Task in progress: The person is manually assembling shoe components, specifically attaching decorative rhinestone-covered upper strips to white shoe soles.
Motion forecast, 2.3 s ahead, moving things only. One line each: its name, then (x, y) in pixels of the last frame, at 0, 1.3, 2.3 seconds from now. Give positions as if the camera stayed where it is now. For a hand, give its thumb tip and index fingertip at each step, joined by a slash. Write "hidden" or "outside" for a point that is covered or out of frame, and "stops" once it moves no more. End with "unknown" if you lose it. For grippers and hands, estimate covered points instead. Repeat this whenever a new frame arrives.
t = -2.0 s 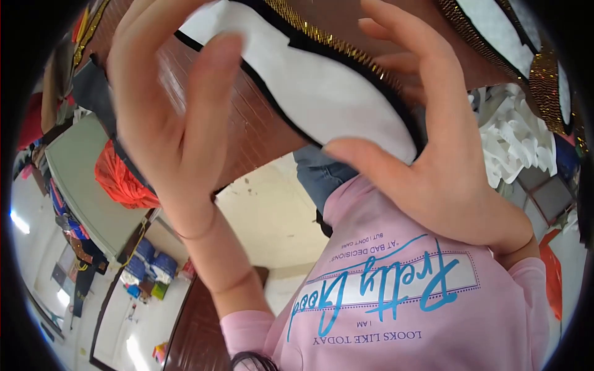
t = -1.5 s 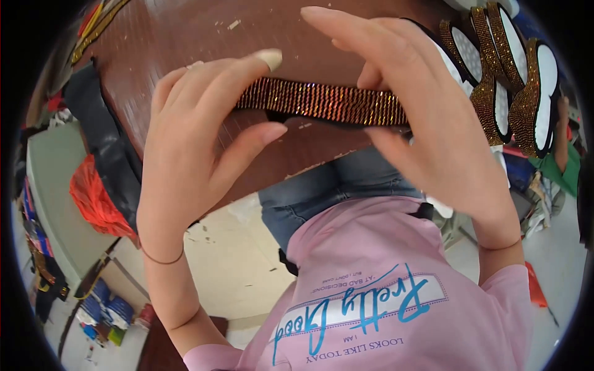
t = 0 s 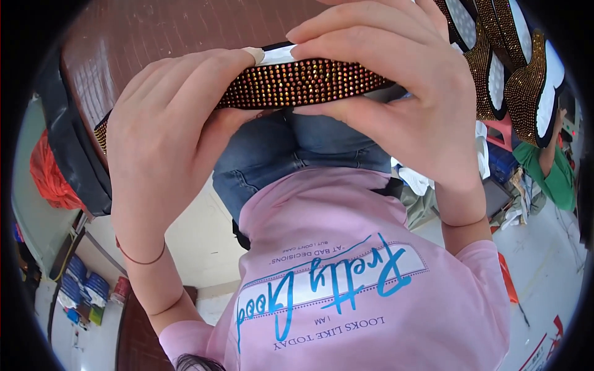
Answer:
white sole with gold rhinestone trim: (283, 82) (446, 177) (427, 255)
left hand: (232, 109)/(245, 60) (458, 313)/(506, 270) (446, 325)/(481, 291)
right hand: (344, 117)/(359, 25) (471, 152)/(476, 108) (424, 200)/(444, 170)

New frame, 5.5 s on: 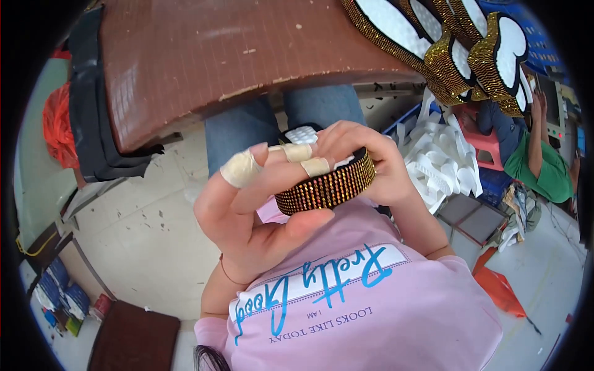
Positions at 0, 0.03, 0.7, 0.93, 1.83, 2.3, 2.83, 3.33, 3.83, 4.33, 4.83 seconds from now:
white sole with gold rhinestone trim: (320, 172) (319, 172) (318, 182) (322, 174) (316, 162) (322, 164) (325, 161) (373, 104) (388, 96) (390, 110) (354, 140)
left hand: (338, 217)/(279, 156) (340, 219)/(284, 159) (337, 270)/(323, 179) (352, 242)/(331, 173) (350, 227)/(323, 185) (354, 219)/(334, 167) (340, 186)/(339, 140) (380, 141)/(377, 68) (331, 143)/(288, 39) (338, 160)/(309, 73) (248, 151)/(240, 54)
right hand: (334, 197)/(335, 167) (333, 200)/(334, 168) (331, 253)/(327, 198) (325, 224)/(327, 182) (336, 204)/(340, 182) (336, 199)/(344, 184) (349, 197)/(359, 173) (410, 202)/(489, 56) (501, 105)/(477, 1) (496, 72)/(451, 10) (449, 108)/(393, 27)

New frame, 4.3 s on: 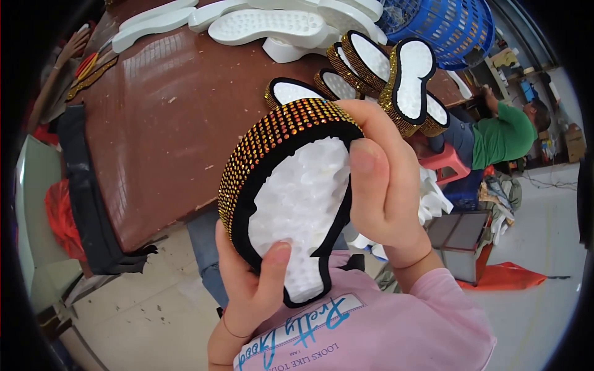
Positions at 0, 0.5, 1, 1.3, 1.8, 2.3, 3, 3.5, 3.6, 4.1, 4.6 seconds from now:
white sole with gold rhinestone trim: (292, 204) (272, 231) (257, 245) (256, 250) (218, 255) (185, 252) (186, 275) (197, 281) (198, 280) (230, 253) (242, 241)
left hand: (276, 241)/(244, 188) (214, 253)/(198, 192) (208, 265)/(192, 203) (207, 283)/(197, 211) (189, 283)/(155, 198) (116, 276)/(137, 203) (103, 356)/(133, 251) (74, 310)/(147, 258) (73, 299)/(151, 258) (106, 288)/(188, 212) (89, 331)/(103, 177)
right hand: (349, 149)/(318, 108) (301, 205)/(270, 161) (269, 262)/(251, 204) (264, 278)/(243, 218) (236, 274)/(218, 228) (221, 272)/(211, 223) (231, 293)/(212, 242) (218, 280)/(187, 184) (206, 268)/(174, 190) (219, 237)/(182, 188) (248, 296)/(221, 199)

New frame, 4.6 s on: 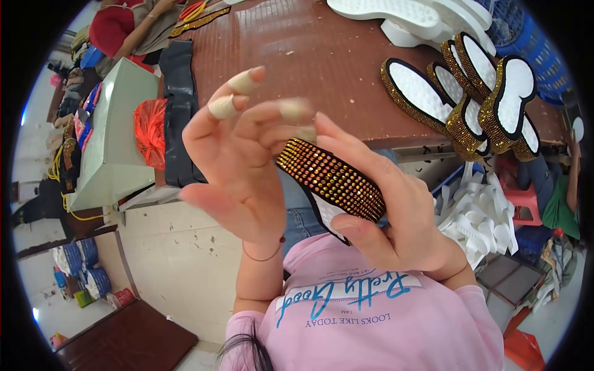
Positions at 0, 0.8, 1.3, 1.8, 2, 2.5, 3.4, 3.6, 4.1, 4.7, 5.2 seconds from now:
white sole with gold rhinestone trim: (334, 187) (369, 191) (369, 63) (508, 74) (501, 74) stops
white dimpled shoe sole: hidden outside outside outside outside (471, 22) (470, 31) (457, 18) (457, 18) (457, 18) hidden
white wedge shoe sole: hidden (416, 2) (416, 2) (416, 2) (416, 2) (416, 2) (416, 2) (416, 2) outside outside outside
left hand: (157, 205)/(230, 85) (356, 193)/(350, 144) (295, 11)/(288, 9) (445, 71)/(429, 48) (355, 81)/(352, 70) (296, 106)/(300, 100) (430, 127)/(404, 86) (424, 120)/(401, 86) (420, 124)/(400, 103) (465, 134)/(468, 149) (445, 157)/(448, 155)
right hand: (328, 228)/(337, 132) (404, 177)/(405, 125) (436, 204)/(475, 91) (551, 133)/(542, 80) (539, 87)/(522, 43) (484, 19)/(474, 7) (478, 23)/(467, 11) outside outside outside (408, 16)/outside

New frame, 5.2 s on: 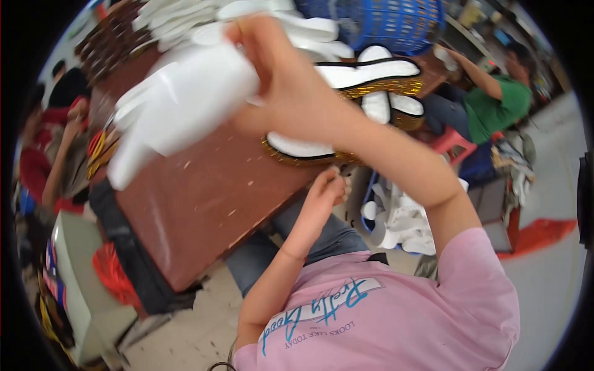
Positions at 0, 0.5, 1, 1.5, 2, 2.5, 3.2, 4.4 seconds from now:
white wedge shoe sole: (181, 107) (200, 204) (208, 183) (194, 190) (186, 192) stops
black-backed rhinestone strip: (130, 246) (130, 246) (130, 246) (130, 246) (123, 250) (127, 249) (191, 262) (404, 210)
left hand: (339, 182)/(343, 176) (171, 229)/(166, 201) (168, 212)/(165, 185) (131, 257)/(121, 255) (129, 254)/(122, 254) (118, 264)/(117, 261) (98, 203)/(111, 202) (348, 220)/(360, 195)
right hand: (240, 114)/(227, 60) (250, 209)/(233, 207) (240, 208)/(209, 178) (240, 215)/(205, 196) (130, 230)/(132, 227) (93, 209)/(92, 216) (184, 261)/(173, 249) (453, 167)/(426, 155)

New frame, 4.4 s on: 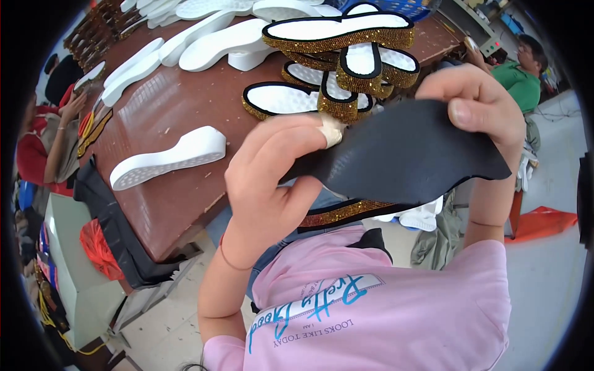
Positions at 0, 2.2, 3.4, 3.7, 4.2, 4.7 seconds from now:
black-backed rhinestone strip: (390, 162) (249, 223) (209, 183) (210, 191) (211, 186) (211, 185)
left hand: (321, 171)/(332, 137) (231, 236)/(211, 209) (186, 205)/(175, 200) (187, 206)/(175, 213) (186, 219)/(180, 214) (187, 207)/(182, 199)
right hand: (449, 109)/(416, 98) (272, 217)/(248, 210) (232, 186)/(227, 169) (237, 191)/(229, 175) (227, 186)/(223, 169) (229, 184)/(229, 167)

